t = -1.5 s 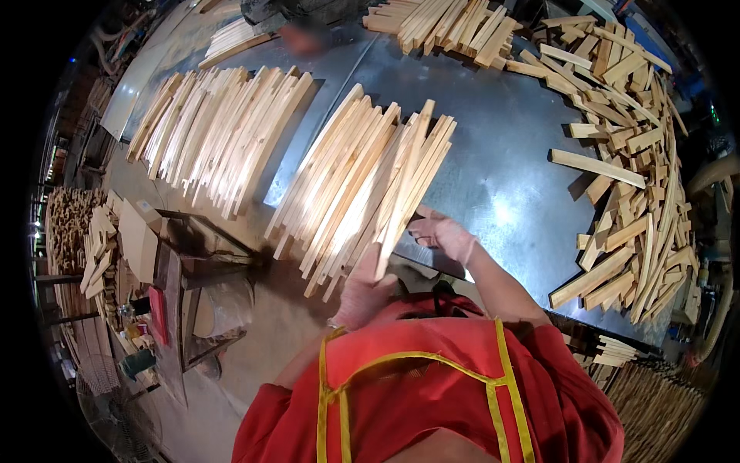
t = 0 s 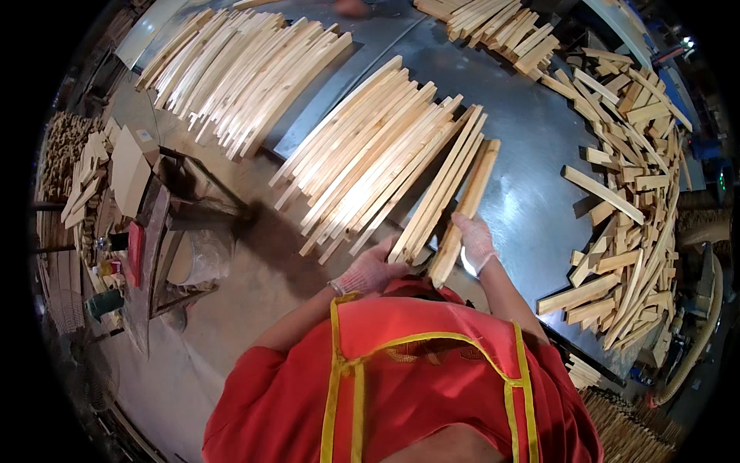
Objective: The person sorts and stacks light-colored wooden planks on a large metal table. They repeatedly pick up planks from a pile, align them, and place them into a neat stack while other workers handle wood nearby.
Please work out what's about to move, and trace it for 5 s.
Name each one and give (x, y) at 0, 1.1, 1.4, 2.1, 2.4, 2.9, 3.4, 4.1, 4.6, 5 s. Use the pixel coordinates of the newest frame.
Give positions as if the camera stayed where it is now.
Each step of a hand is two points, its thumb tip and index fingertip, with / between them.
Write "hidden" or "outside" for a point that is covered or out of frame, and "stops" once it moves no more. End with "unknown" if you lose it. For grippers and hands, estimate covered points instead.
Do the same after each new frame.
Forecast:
small bundle of wooden planks: (466, 212) (480, 194) (482, 197) (509, 209) (490, 191) (473, 188) (477, 191) (485, 194) (477, 187) (479, 188)
left hand: (413, 268)/(412, 239) (334, 258)/(331, 262) (327, 257)/(330, 265) (464, 282)/(449, 268) (446, 286)/(445, 270) (306, 235)/(305, 234) (306, 232)/(313, 241) (451, 277)/(440, 267) (363, 264)/(366, 238) (403, 215)/(413, 192)
right hand: (454, 212)/(454, 211) (462, 221)/(483, 207) (464, 223)/(480, 205) (500, 214)/(524, 217) (469, 216)/(507, 194) (459, 214)/(490, 187) (460, 227)/(494, 197) (466, 217)/(501, 198) (457, 220)/(493, 192) (461, 218)/(496, 192)

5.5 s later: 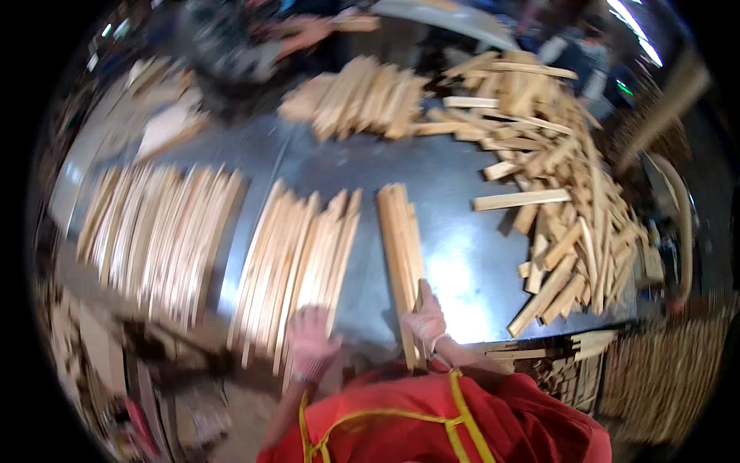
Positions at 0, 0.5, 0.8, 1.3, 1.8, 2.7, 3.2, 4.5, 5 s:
small bundle of wooden planks: (404, 266) (572, 88) hidden hidden hidden hidden hidden hidden hidden
wide stack of aligned wooden planks: (295, 269) (325, 261) (325, 261) (282, 290) (288, 286) (287, 212) (282, 256) (221, 278) (221, 278)
left hand: (336, 333)/(324, 311) (382, 347)/(385, 327) (376, 346)/(374, 325) (261, 342)/(237, 328) (251, 312)/(248, 309) (274, 222)/(250, 196) (255, 255)/(243, 224) (253, 365)/(256, 363) (262, 341)/(271, 345)
right hand: (407, 314)/(427, 281) (588, 106)/(587, 115) (498, 184)/(500, 171) (386, 297)/(389, 279) (341, 282)/(368, 267) (351, 211)/(362, 198) (347, 273)/(350, 244) (314, 297)/(318, 287) (313, 298)/(320, 285)

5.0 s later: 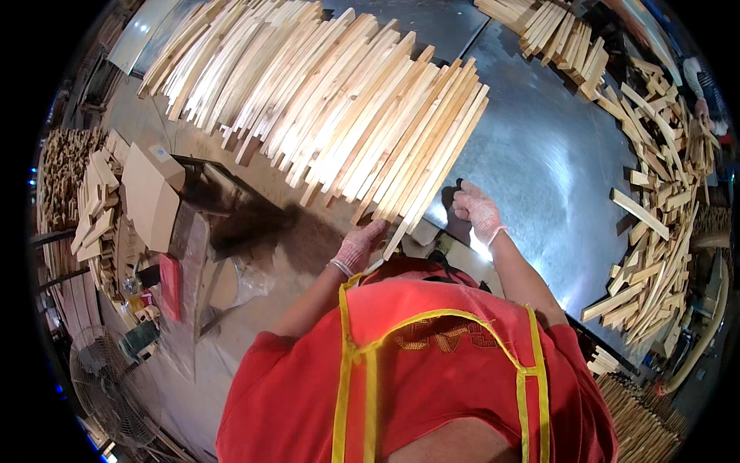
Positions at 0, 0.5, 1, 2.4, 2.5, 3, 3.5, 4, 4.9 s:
small bundle of wooden planks: hidden hidden hidden (453, 178) (456, 180) (510, 179) (464, 171) (507, 186) (725, 169)
left hand: (380, 220)/(385, 226) (383, 221)/(388, 228) (404, 199)/(394, 182) (381, 236)/(390, 239) (380, 236)/(389, 239) (429, 254)/(416, 243) (408, 276)/(400, 248) (416, 271)/(416, 245) (519, 273)/(521, 246)
right hand: (458, 196)/(461, 184) (458, 197)/(454, 185) (462, 197)/(462, 189) (421, 215)/(438, 202) (427, 216)/(440, 205) (478, 219)/(480, 210) (432, 210)/(449, 193) (491, 233)/(490, 214) (707, 193)/(706, 191)

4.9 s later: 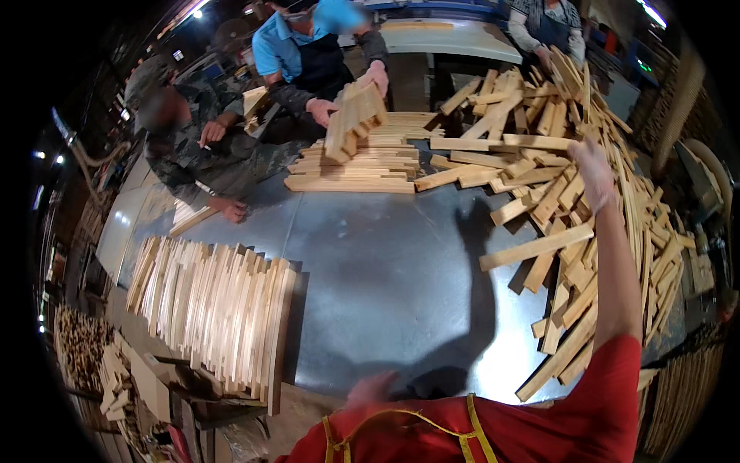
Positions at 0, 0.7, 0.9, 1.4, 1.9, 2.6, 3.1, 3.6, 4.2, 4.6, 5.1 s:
small bundle of wooden planks: hidden hidden hidden (576, 356) (591, 286) (561, 282) (394, 340) (424, 312) (492, 295) (493, 314) (465, 346)
flat light wooden plank: (538, 247) (538, 247) (538, 247) (538, 247) (538, 247) (509, 232) (365, 250) stops
long tan wooden plank: hidden hidden hidden hidden hidden hidden (413, 332) (463, 310) (492, 281) (492, 306) (470, 239)
short light wooden plank: hidden hidden hidden hidden hidden hidden (393, 249) (393, 249) (398, 263) (397, 318) (423, 315)
left hand: (401, 398)/(397, 374) (381, 368)/(383, 347) (373, 350)/(373, 328) (404, 363)/(403, 341) (561, 274)/(548, 274) (532, 262)/(531, 248) (383, 376)/(379, 360) (419, 376)/(416, 364) (385, 321)/(369, 301) (395, 379)/(391, 358) (422, 374)/(414, 357)
right hand: (573, 144)/(581, 139) (503, 104)/outside (464, 110)/outside (647, 291)/(701, 162) (605, 279)/(603, 285) (542, 285)/(544, 279) (422, 351)/(423, 340) (484, 309)/(493, 300) (486, 322)/(500, 293) (500, 314)/(509, 294) (470, 334)/(482, 315)

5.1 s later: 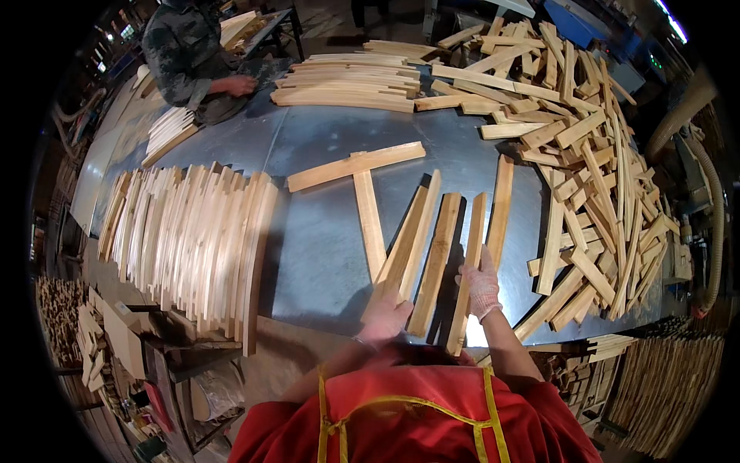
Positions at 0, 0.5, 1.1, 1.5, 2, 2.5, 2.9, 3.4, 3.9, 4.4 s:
small bundle of wooden planks: (468, 272) (477, 253) (452, 223) (431, 150) (381, 102) (454, 132) hidden hidden hidden hidden
flat light wooden plank: (356, 163) (356, 163) (356, 163) (356, 163) (356, 163) (356, 163) (356, 163) (354, 168) (362, 162) (422, 140)
left hand: (413, 306)/(402, 287) (394, 305)/(380, 280) (373, 220)/(359, 204) (339, 224)/(320, 213) (342, 227)/(322, 214) (334, 230)/(314, 217) stops
right hand: (465, 265)/(477, 247) (467, 264)/(480, 240) (445, 247)/(447, 219) (432, 181)/(432, 159) (386, 130)/(395, 111) (445, 158)/(444, 153) (565, 100)/(558, 102) (415, 168)/(405, 144) (409, 183)/(404, 177) (432, 181)/(423, 188)

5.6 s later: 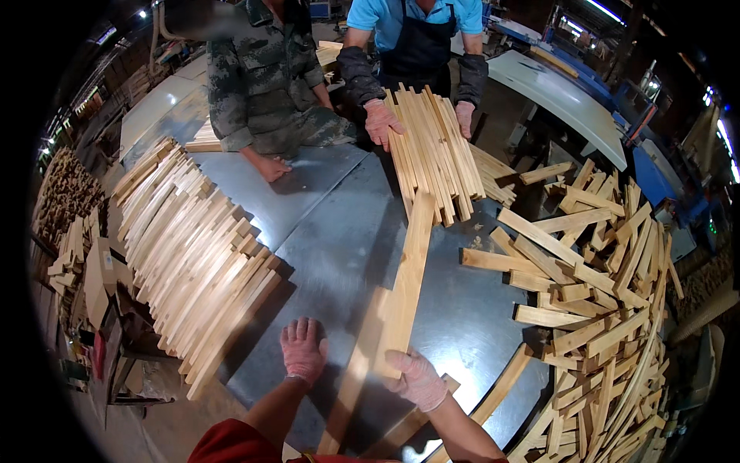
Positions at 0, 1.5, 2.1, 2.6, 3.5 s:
flat light wooden plank: (407, 284) (516, 274) (459, 329) (347, 342) (638, 222)
right hand: (389, 354)/(380, 346) (472, 340)/(469, 346) (380, 397)/(376, 399) (347, 414)/(349, 426) (525, 319)/(531, 301)

